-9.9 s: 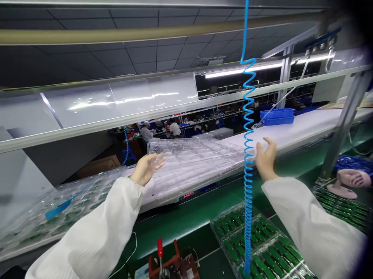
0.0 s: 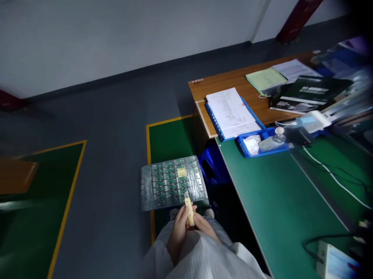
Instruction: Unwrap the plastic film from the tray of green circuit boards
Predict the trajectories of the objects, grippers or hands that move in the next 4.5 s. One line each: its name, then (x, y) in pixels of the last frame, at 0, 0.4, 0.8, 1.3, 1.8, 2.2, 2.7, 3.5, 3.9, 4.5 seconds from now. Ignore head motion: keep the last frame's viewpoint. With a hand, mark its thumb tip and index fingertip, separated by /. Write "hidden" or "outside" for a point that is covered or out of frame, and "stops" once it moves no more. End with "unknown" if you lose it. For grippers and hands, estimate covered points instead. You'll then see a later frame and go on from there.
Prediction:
cream utility knife: (189, 210) (156, 194) (167, 190) (177, 183) (187, 179) (186, 183) (185, 182) (186, 179) hidden hidden
left hand: (188, 208)/(193, 207) (156, 189)/(160, 194) (167, 188)/(170, 193) (177, 182)/(179, 185) (188, 179)/(189, 181) (186, 178)/(188, 180) (186, 178)/(188, 180) (186, 181)/(187, 181) stops

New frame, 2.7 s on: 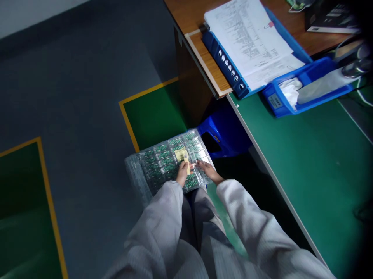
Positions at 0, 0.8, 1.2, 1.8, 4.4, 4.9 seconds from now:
cream utility knife: (188, 167) (189, 162) hidden hidden (144, 196) (137, 196)
strip of clear plastic film: (197, 158) (195, 158) (196, 157) (195, 157) (185, 164) (185, 164)
left hand: (188, 161)/(191, 163) (189, 165)/(190, 165) (190, 165)/(191, 164) (188, 166)/(190, 164) (144, 197)/(144, 195) (138, 194)/(144, 195)

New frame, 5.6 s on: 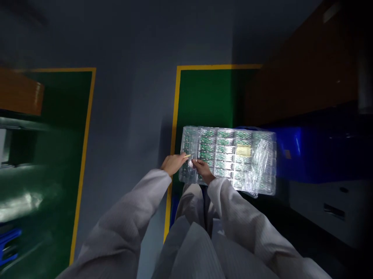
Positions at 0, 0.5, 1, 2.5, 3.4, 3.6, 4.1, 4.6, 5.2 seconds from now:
cream utility knife: (186, 157) (189, 155) (192, 154) (196, 144) (191, 133) (187, 151) (203, 162) (202, 167) (205, 168)
tray of green circuit boards: (228, 159) (228, 159) (228, 159) (228, 158) (241, 156) (237, 156) (239, 155) (237, 154) (231, 153)
strip of clear plastic film: (261, 164) (261, 164) (261, 164) (261, 164) (268, 165) (274, 187) (262, 174) hidden hidden
left hand: (186, 159)/(184, 158) (190, 154)/(192, 155) (190, 157)/(189, 156) (196, 144)/(194, 147) (197, 129)/(191, 133) (192, 148)/(187, 150) (208, 159)/(202, 160) (208, 165)/(201, 165) (211, 164)/(205, 166)
right hand: (191, 159)/(190, 161) (191, 159)/(191, 160) (192, 161)/(192, 162) (237, 208)/(237, 208) (255, 174)/(257, 172) (262, 196)/(259, 195) (249, 174)/(254, 170) unknown

